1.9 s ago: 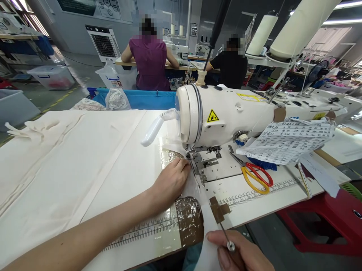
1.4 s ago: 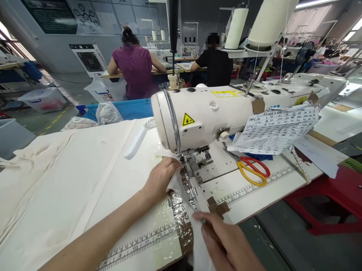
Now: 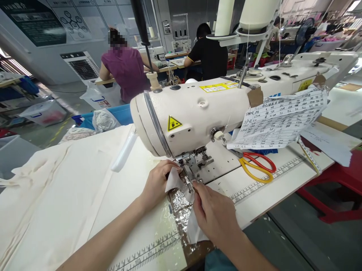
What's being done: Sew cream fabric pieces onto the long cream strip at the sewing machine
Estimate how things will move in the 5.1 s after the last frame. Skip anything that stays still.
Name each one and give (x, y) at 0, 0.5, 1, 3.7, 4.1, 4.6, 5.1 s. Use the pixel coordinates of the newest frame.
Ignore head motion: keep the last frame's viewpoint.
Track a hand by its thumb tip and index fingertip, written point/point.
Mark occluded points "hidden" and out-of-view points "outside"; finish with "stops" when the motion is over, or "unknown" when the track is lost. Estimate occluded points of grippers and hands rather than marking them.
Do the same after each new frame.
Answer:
wooden-handled awl: (192, 186) (191, 185) (191, 183) (219, 227) (213, 217) (205, 204) (200, 195)
sheer cream fabric piece: (190, 203) (191, 204) (191, 203) (202, 227) (198, 225) (192, 220) (189, 216)
left hand: (179, 171)/(180, 174) (179, 170)/(180, 171) (179, 168)/(177, 173) (173, 177)/(184, 171) (173, 178)/(184, 171) (174, 179)/(183, 172) (177, 183)/(184, 177)
right hand: (199, 194)/(191, 185) (197, 193)/(190, 182) (197, 193)/(190, 182) (211, 234)/(206, 225) (207, 224)/(200, 216) (203, 210)/(195, 206) (200, 201)/(193, 198)

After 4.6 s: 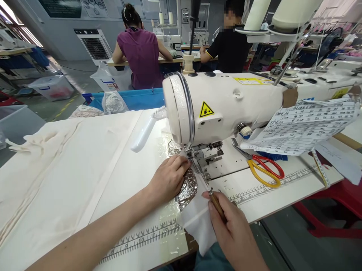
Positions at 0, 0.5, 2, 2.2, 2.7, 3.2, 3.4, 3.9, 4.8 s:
wooden-handled awl: (213, 197) (208, 189) (200, 174) (199, 174) (199, 174) (199, 173) (199, 173) (198, 173) (214, 220)
sheer cream fabric piece: (198, 211) (195, 207) (189, 190) (189, 190) (188, 190) (188, 189) (188, 189) (188, 188) (196, 212)
left hand: (183, 169)/(192, 164) (185, 174)/(192, 169) (186, 158)/(188, 162) (186, 157)/(188, 161) (186, 158)/(187, 162) (187, 158)/(187, 161) (187, 159)/(187, 161) (185, 159)/(187, 159) (184, 167)/(193, 168)
right hand: (210, 203)/(201, 198) (208, 194)/(200, 191) (206, 184)/(200, 174) (205, 183)/(199, 174) (204, 182)/(198, 173) (205, 183)/(199, 174) (205, 183)/(198, 174) (203, 183)/(198, 172) (220, 230)/(211, 213)

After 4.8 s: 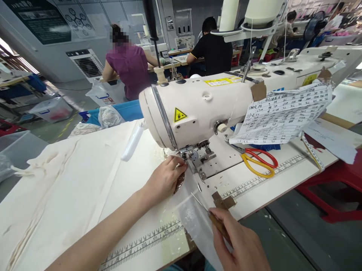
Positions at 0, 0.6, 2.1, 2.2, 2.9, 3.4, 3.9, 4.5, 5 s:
wooden-handled awl: (211, 216) (222, 225) (204, 200) (202, 197) (199, 197) (220, 199) (225, 198) (227, 198) (214, 195)
sheer cream fabric piece: (193, 211) (198, 213) (195, 199) (193, 197) (190, 195) (189, 181) (174, 164) (171, 161) (169, 156)
left hand: (178, 170)/(188, 169) (181, 179)/(188, 167) (187, 187)/(192, 171) (185, 183)/(190, 168) (185, 180)/(189, 168) (191, 186)/(191, 170) (192, 188)/(192, 172) (193, 189)/(193, 172) (189, 181)/(188, 166)
right hand: (217, 225)/(208, 210) (230, 230)/(214, 217) (210, 206)/(199, 195) (209, 202)/(198, 193) (205, 207)/(194, 196) (221, 204)/(211, 193) (221, 202)/(214, 193) (222, 203)/(215, 193) (216, 202)/(208, 194)

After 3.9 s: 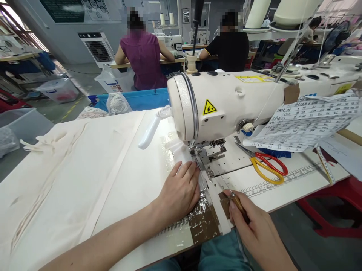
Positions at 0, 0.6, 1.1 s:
wooden-handled awl: (234, 198) (236, 198) (225, 194)
sheer cream fabric piece: (184, 158) (180, 155) (179, 150)
left hand: (200, 184)/(200, 168) (201, 186)/(201, 169) (197, 177)/(197, 162)

